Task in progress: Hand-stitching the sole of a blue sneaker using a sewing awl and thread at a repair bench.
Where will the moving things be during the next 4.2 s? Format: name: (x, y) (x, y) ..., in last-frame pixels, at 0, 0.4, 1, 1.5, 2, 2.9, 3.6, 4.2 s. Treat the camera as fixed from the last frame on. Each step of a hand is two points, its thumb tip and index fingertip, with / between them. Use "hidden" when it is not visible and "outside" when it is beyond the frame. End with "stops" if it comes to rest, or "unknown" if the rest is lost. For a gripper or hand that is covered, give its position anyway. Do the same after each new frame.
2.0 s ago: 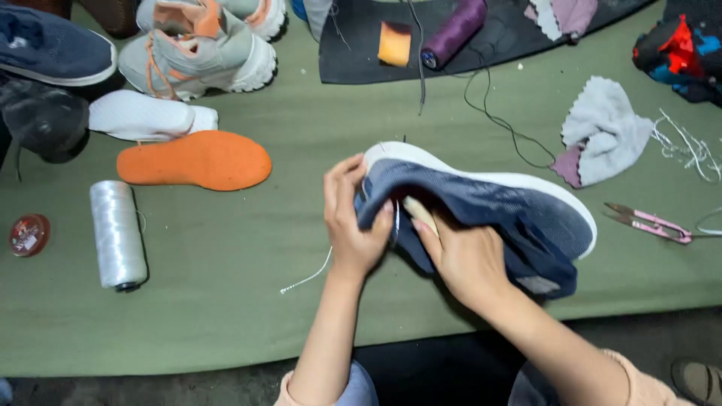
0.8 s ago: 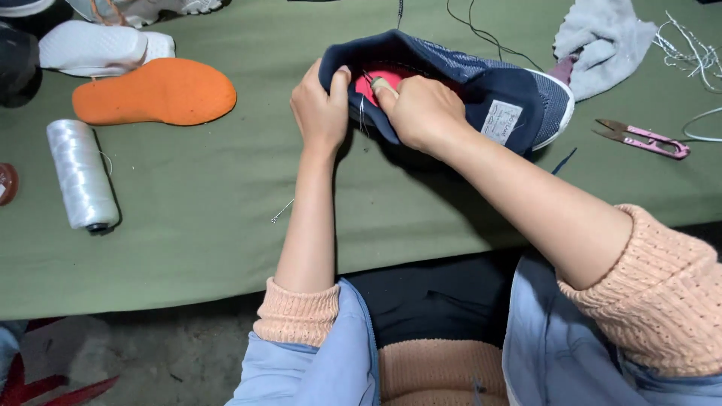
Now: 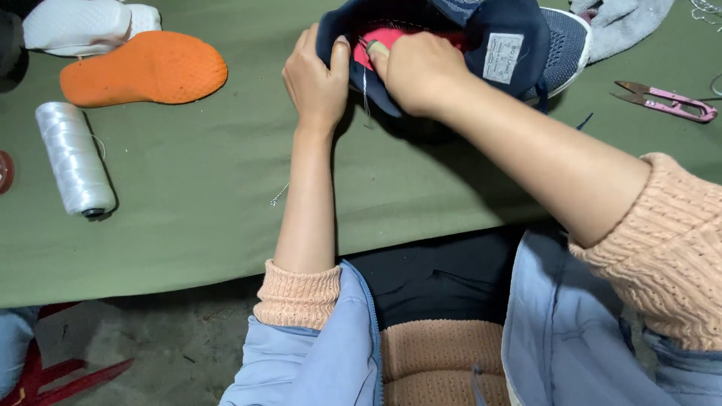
blue knit sneaker with pink lining: (468, 47) (471, 42) (469, 76) (471, 81) (477, 94) (479, 93) (476, 92) (478, 87)
wooden-handled sewing awl: (376, 50) (374, 47) (397, 91) (379, 69) (387, 81) (393, 80) (397, 99) (404, 104)
left hand: (338, 41)/(336, 44) (340, 42)/(334, 53) (379, 94)/(327, 49) (363, 72)/(341, 40) (357, 83)/(352, 51) (360, 75)/(355, 43) (360, 98)/(346, 59) (359, 98)/(351, 54)
right hand: (371, 45)/(402, 69) (378, 60)/(393, 57) (388, 89)/(413, 117) (372, 71)/(398, 88) (375, 79)/(395, 85) (387, 92)/(405, 89) (363, 82)/(390, 68) (393, 112)/(410, 98)

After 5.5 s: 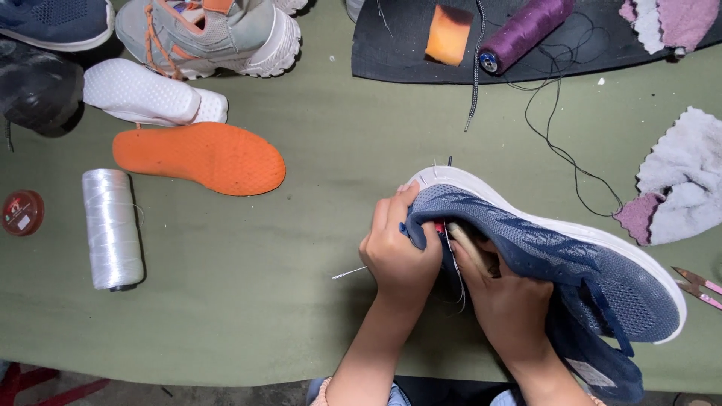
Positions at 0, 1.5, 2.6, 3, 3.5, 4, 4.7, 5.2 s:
blue knit sneaker with pink lining: (541, 254) (533, 276) (532, 272) (533, 252) (531, 259) (529, 262) (533, 272) (536, 272)
wooden-handled sewing awl: (461, 239) (458, 296) (468, 275) (460, 249) (453, 255) (457, 260) (462, 274) (457, 274)
white stitching thread: (351, 272) (351, 272) (377, 251) (356, 279) (357, 288) (383, 231) stops
left hand: (415, 225)/(415, 186) (399, 217)/(430, 205) (361, 275)/(366, 290) (329, 337)/(352, 340) (340, 286)/(348, 264) (377, 214)/(384, 210) (379, 220)/(373, 226) (380, 223)/(377, 230)
right hand: (461, 247)/(450, 228) (448, 283)/(469, 268) (451, 276)/(453, 253) (455, 257)/(473, 238) (443, 259)/(462, 243) (442, 261)/(465, 244) (429, 270)/(457, 246) (430, 267)/(466, 240)

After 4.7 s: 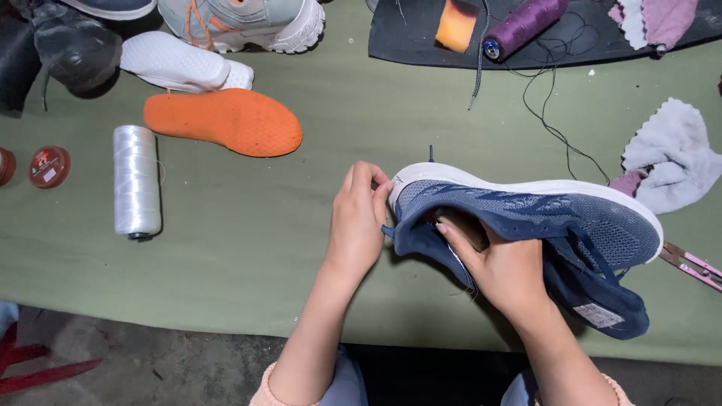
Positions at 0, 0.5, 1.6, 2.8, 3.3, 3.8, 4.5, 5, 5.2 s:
blue knit sneaker with pink lining: (525, 223) (527, 223) (534, 215) (547, 207) (540, 216) (540, 217) (538, 223) (546, 217) (553, 217)
wooden-handled sewing awl: (460, 226) (456, 226) (456, 194) (461, 172) (475, 171) (478, 174) (480, 182) (492, 187) (492, 188)
white stitching thread: (388, 192) (388, 193) (443, 232) (460, 201) (461, 217) (462, 222) (446, 223) (422, 224) (425, 224)
left hand: (387, 178)/(381, 184) (387, 181)/(384, 187) (427, 178)/(413, 152) (415, 159)/(426, 149) (432, 139)/(434, 139) (446, 134)/(436, 136) (447, 133)/(434, 139) (448, 138)/(446, 116) (446, 149)/(446, 120)
right hand: (430, 221)/(457, 201) (432, 217)/(466, 197) (444, 184)/(465, 174) (461, 178)/(473, 192) (476, 175)/(485, 190) (476, 180)/(493, 183) (474, 192)/(494, 197) (503, 188)/(502, 208) (503, 188)/(498, 202)

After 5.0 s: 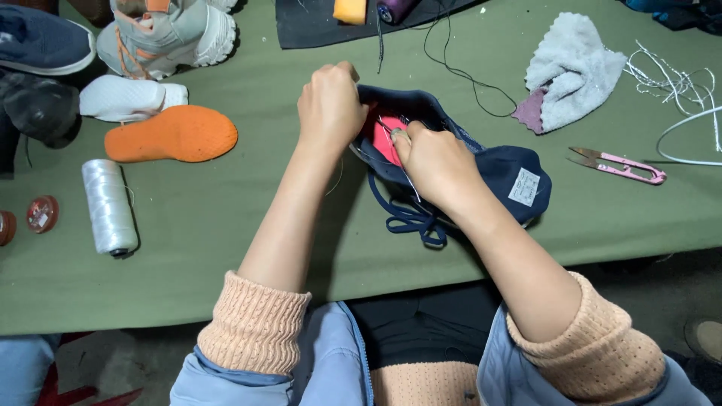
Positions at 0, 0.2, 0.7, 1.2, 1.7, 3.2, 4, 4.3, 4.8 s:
blue knit sneaker with pink lining: (457, 152) (457, 149) (440, 149) (438, 155) (446, 164) (456, 163) stops
wooden-handled sewing awl: (397, 135) (392, 135) (394, 131) (388, 126) (399, 162) (399, 159) (402, 164) (397, 168) (392, 170)
white stitching thread: (337, 180) (334, 179) (334, 169) (336, 174) (334, 182) (386, 171) (386, 171) (380, 166) (378, 165)
left hand: (358, 104)/(351, 85) (354, 113)/(349, 87) (312, 92)/(339, 100) (338, 119)/(348, 116) (324, 145)/(344, 139) (337, 165)/(348, 151) stops
right hand: (402, 133)/(415, 153) (396, 131)/(406, 148) (391, 137)/(399, 128) (387, 125)/(401, 127) (392, 167)/(412, 163) (399, 158)/(423, 168) (403, 170)/(412, 169) (400, 175)/(405, 172) (394, 173)/(397, 163)

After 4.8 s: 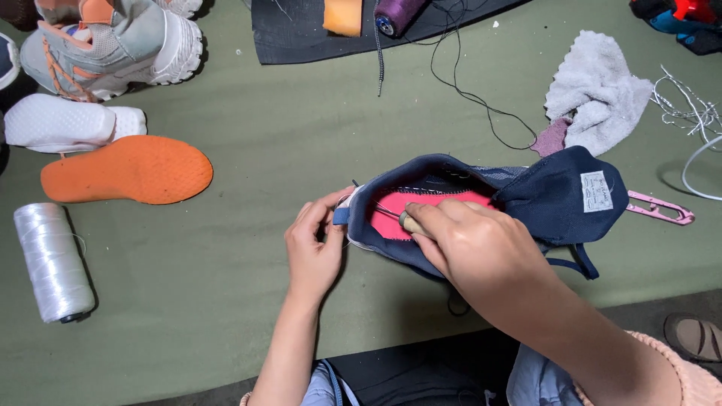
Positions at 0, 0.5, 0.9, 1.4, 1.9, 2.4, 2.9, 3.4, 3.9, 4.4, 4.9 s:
left hand: (343, 210)/(352, 192) (343, 209)/(351, 191) (344, 209)/(352, 191) (343, 210)/(351, 192) (343, 211)/(351, 193) (343, 212)/(352, 192) (342, 211)/(352, 192) (339, 215)/(352, 192) (338, 214)/(353, 193) (333, 225)/(353, 193) (335, 220)/(353, 192)

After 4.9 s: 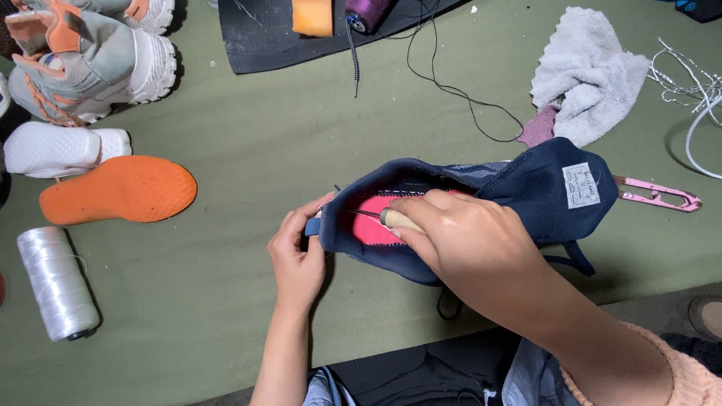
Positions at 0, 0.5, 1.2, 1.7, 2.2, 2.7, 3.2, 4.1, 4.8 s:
blue knit sneaker with pink lining: (465, 210) (465, 210) (464, 209) (468, 212) (463, 216) (452, 212) (444, 204) (461, 215) (463, 214)
wooden-handled sewing awl: (393, 219) (392, 214) (386, 217) (434, 194) (504, 160) (521, 119) (507, 144) stops
white stitching thread: (372, 220) (377, 225) (368, 214) (361, 222) (418, 208) (385, 196) (288, 233) (309, 214) (267, 234)
left hand: (316, 228)/(332, 199) (317, 227)/(332, 200) (317, 226)/(333, 198) (318, 227)/(333, 200) (321, 218)/(333, 200) (316, 222)/(318, 200) (289, 254)/(291, 233) (318, 215)/(321, 204) (310, 203)/(313, 213)
right hand: (398, 228)/(397, 218) (395, 223)/(397, 214) (388, 222)/(389, 211) (438, 221)/(434, 239) (523, 174)/(485, 152) (532, 135)/(524, 108) (369, 237)/(343, 223) (383, 246)/(385, 234) (364, 252)/(373, 252)

